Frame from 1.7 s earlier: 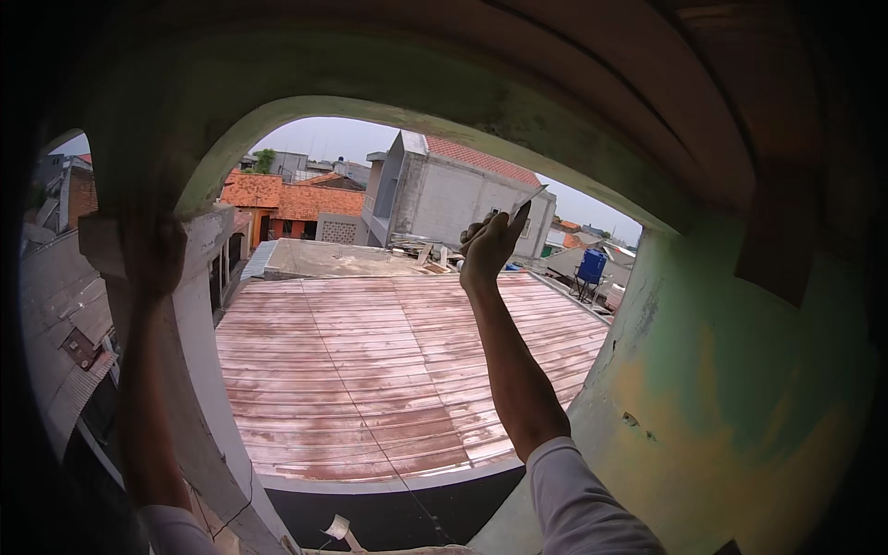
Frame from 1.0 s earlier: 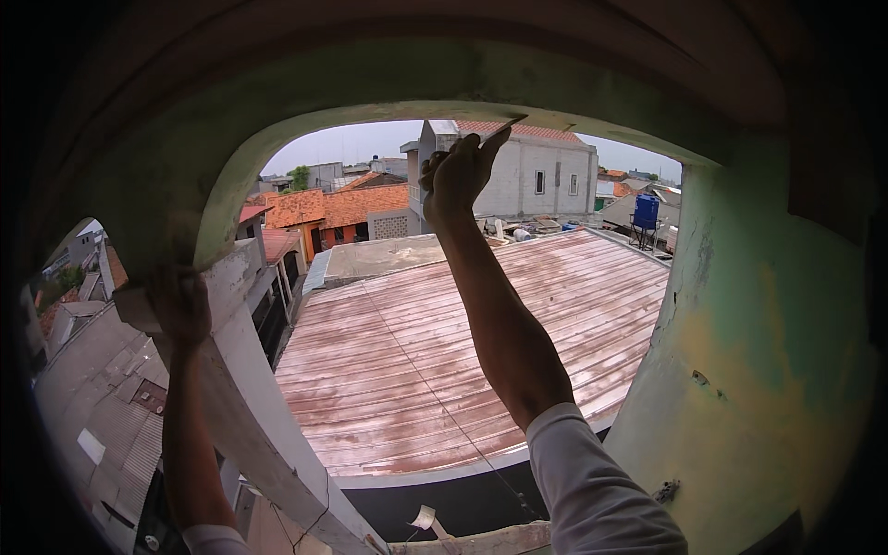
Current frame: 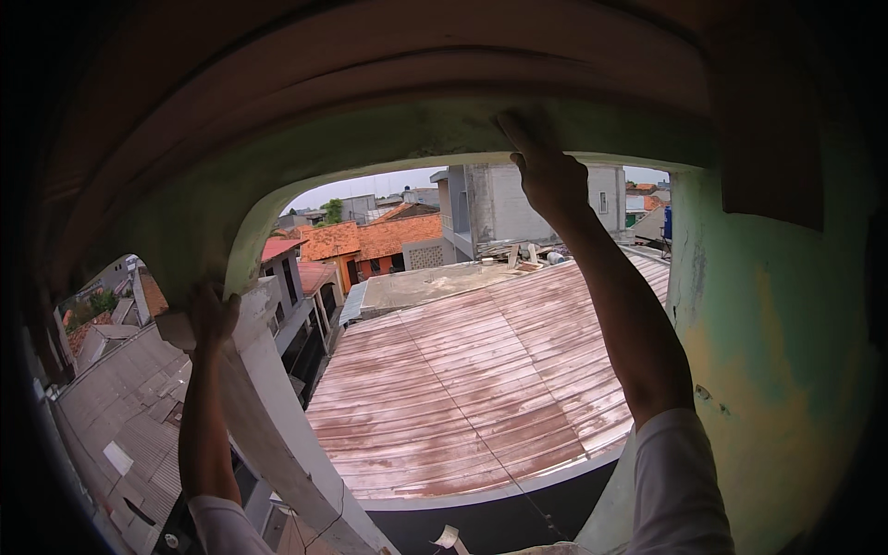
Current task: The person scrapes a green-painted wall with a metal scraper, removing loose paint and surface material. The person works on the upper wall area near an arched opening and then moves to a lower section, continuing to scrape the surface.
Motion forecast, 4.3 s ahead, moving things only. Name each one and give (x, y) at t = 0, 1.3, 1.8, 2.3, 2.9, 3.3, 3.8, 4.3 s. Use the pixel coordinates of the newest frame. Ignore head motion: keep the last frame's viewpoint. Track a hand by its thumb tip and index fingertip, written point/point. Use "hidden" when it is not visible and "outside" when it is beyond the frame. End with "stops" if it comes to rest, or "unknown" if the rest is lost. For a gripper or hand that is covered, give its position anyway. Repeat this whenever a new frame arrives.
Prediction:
metal paint scraper: (524, 142) (494, 121) (572, 188) (486, 165) (502, 168) (510, 168) (506, 172) (540, 169)
left hand: (231, 295)/(216, 282) (394, 150)/(443, 107) (378, 150)/(445, 107) (378, 149)/(451, 103) (385, 160)/(450, 104) (409, 165)/(450, 104) (424, 167)/(464, 108) (419, 171)/(455, 109)
right hand: (514, 159)/(503, 120) (493, 139)/(471, 102) (562, 184)/(572, 163) (481, 165)/(492, 152) (502, 164)/(514, 155) (511, 161)/(519, 153) (513, 171)/(516, 157) (536, 164)/(544, 155)

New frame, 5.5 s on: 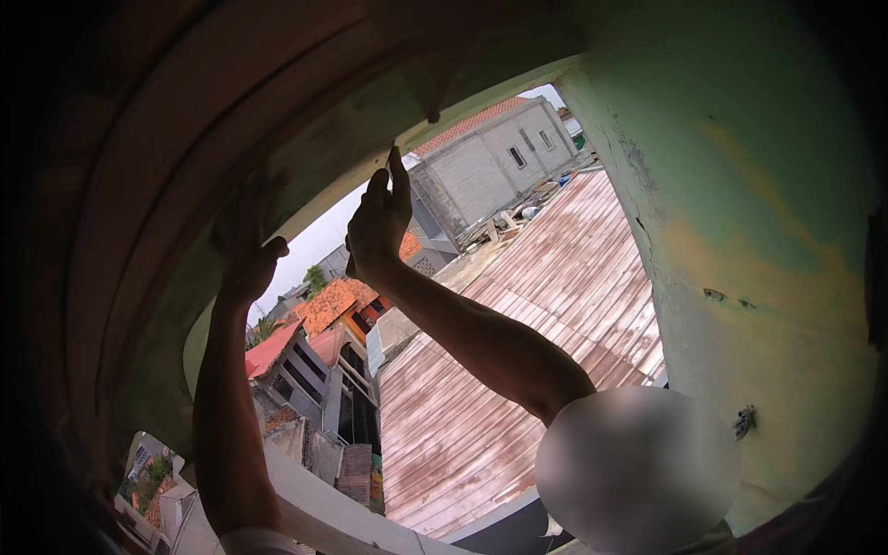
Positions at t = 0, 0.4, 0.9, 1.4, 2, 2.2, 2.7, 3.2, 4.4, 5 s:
metal paint scraper: (387, 171) (401, 169) (414, 157) (408, 165) (404, 178) (409, 174) (433, 154) (404, 168) (394, 176) (416, 152)
right hand: (421, 150)/(424, 133) (399, 168)/(406, 144) (413, 151)/(420, 134) (412, 153)/(411, 141) (411, 163)/(409, 155) (421, 158)/(412, 152) (440, 149)/(437, 132) (407, 166)/(410, 146) (391, 181)/(402, 154) (431, 139)/(437, 123)

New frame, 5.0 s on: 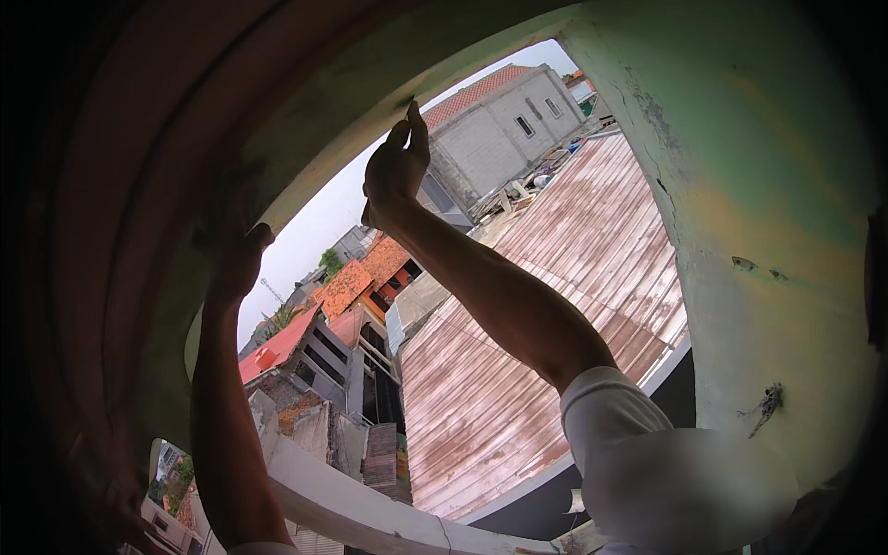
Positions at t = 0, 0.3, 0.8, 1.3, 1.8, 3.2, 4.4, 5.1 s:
metal paint scraper: (404, 128) (381, 139) (457, 81) (413, 129) (447, 173) (379, 155) (419, 137) (441, 92)
left hand: (265, 244)/(251, 180) (254, 250)/(244, 191) (251, 252)/(234, 190) (256, 255)/(240, 199) (283, 241)/(261, 178) (312, 182)/(292, 144) (296, 166)/(276, 139) (291, 165)/(272, 136)
right hand: (418, 113)/(424, 95) (396, 117)/(397, 102) (452, 74)/(447, 65) (418, 104)/(414, 93) (445, 172)/(442, 149) (395, 158)/(391, 147) (430, 136)/(422, 124) (442, 102)/(432, 97)

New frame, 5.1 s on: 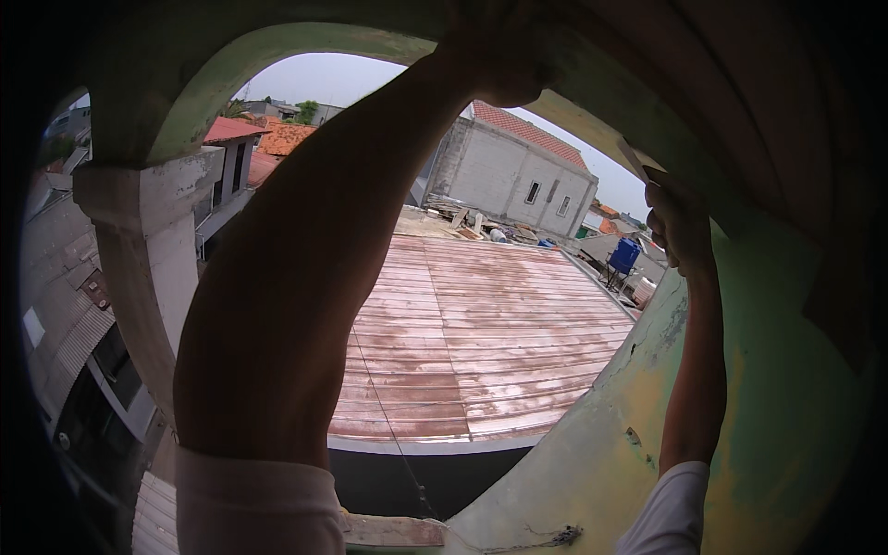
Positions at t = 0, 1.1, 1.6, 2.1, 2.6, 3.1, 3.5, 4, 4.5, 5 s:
metal paint scraper: (642, 176) (637, 179) (576, 145) (640, 172) (636, 164) (574, 139) (540, 127) (576, 139) (587, 151) (548, 133)
left hand: (547, 70)/(558, 38) (548, 78)/(557, 42) (533, 73)/(537, 37) (553, 67)/(556, 32) (559, 60)/(564, 23) (558, 68)/(555, 29) (549, 64)/(553, 25) (557, 75)/(567, 38) (554, 76)/(562, 41) (539, 71)/(549, 29)
right hand: (640, 183)/(630, 166) (640, 193)/(631, 183) (578, 163)/(574, 149) (642, 179)/(636, 186) (642, 175)/(637, 185) (577, 154)/(574, 161) (543, 133)/(543, 127) (574, 144)/(566, 138) (589, 151)/(583, 151) (557, 150)/(551, 142)

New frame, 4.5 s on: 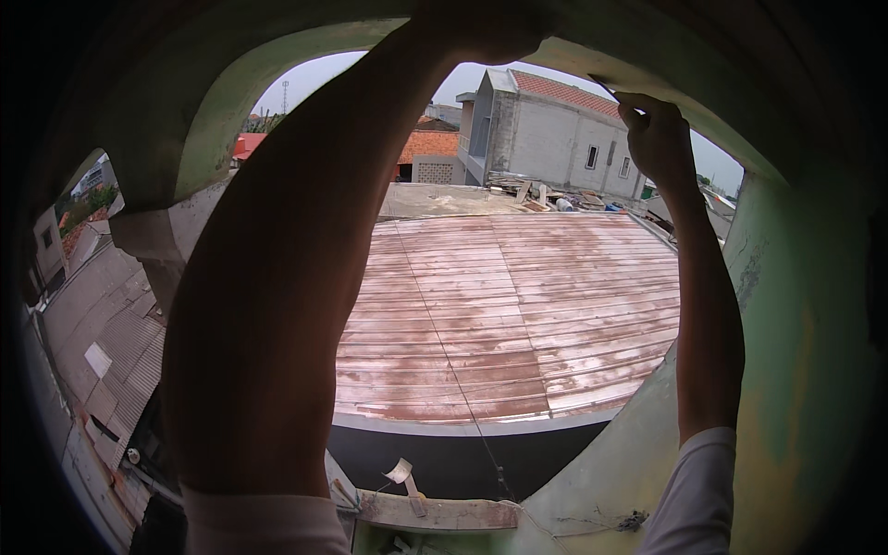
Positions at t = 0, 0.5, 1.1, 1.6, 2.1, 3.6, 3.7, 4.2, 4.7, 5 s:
metal paint scraper: (616, 99) (571, 86) (544, 64) (560, 73) (518, 73) (567, 79) (555, 76) (516, 61) (589, 81) (567, 66)
left hand: (552, 22)/outside (532, 20)/outside (535, 17)/outside (554, 20)/outside (531, 21)/outside (489, 3)/outside (509, 11)/outside (484, 3)/outside outside outside
right hand: (617, 97)/(613, 98) (584, 102)/(577, 96) (567, 81)/(554, 72) (572, 90)/(562, 79) (534, 86)/(525, 77) (577, 92)/(562, 80) (566, 92)/(555, 75) (531, 80)/(524, 67) (606, 99)/(598, 88) (574, 83)/(570, 70)

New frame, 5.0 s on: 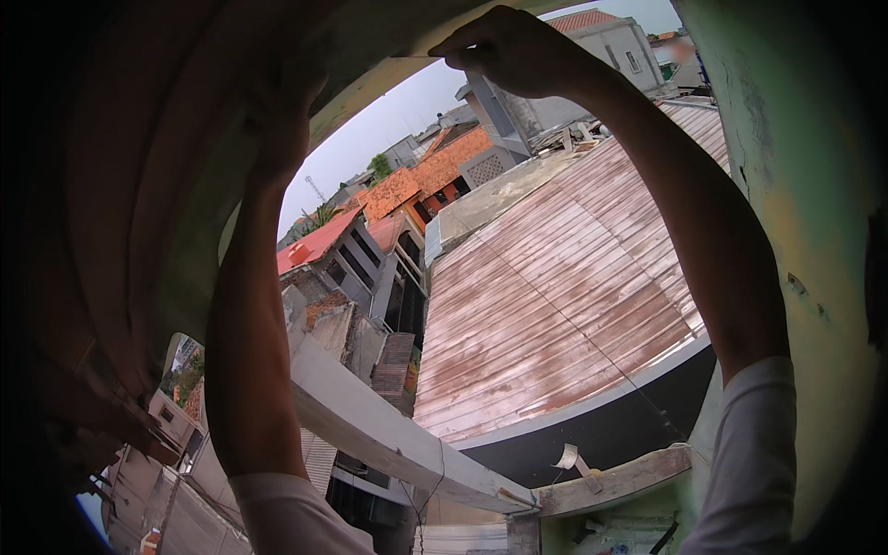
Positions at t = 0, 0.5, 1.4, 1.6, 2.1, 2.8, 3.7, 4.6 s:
metal paint scraper: (427, 55) (425, 64) (378, 92) (416, 66) (390, 77) (399, 41) (409, 8) (343, 129)
left hand: (315, 79)/(306, 57) (319, 89)/(312, 66) (320, 91)/(331, 62) (316, 83)/(321, 57) (300, 73)/(291, 52) (334, 79)/(318, 56) (247, 152)/(239, 161) (270, 129)/(252, 136)
right hand: (442, 64)/(436, 54) (443, 76)/(433, 68) (407, 89)/(394, 88) (429, 68)/(417, 65) (412, 84)/(400, 75) (434, 59)/(415, 43) (428, 19)/outside (362, 132)/(358, 122)

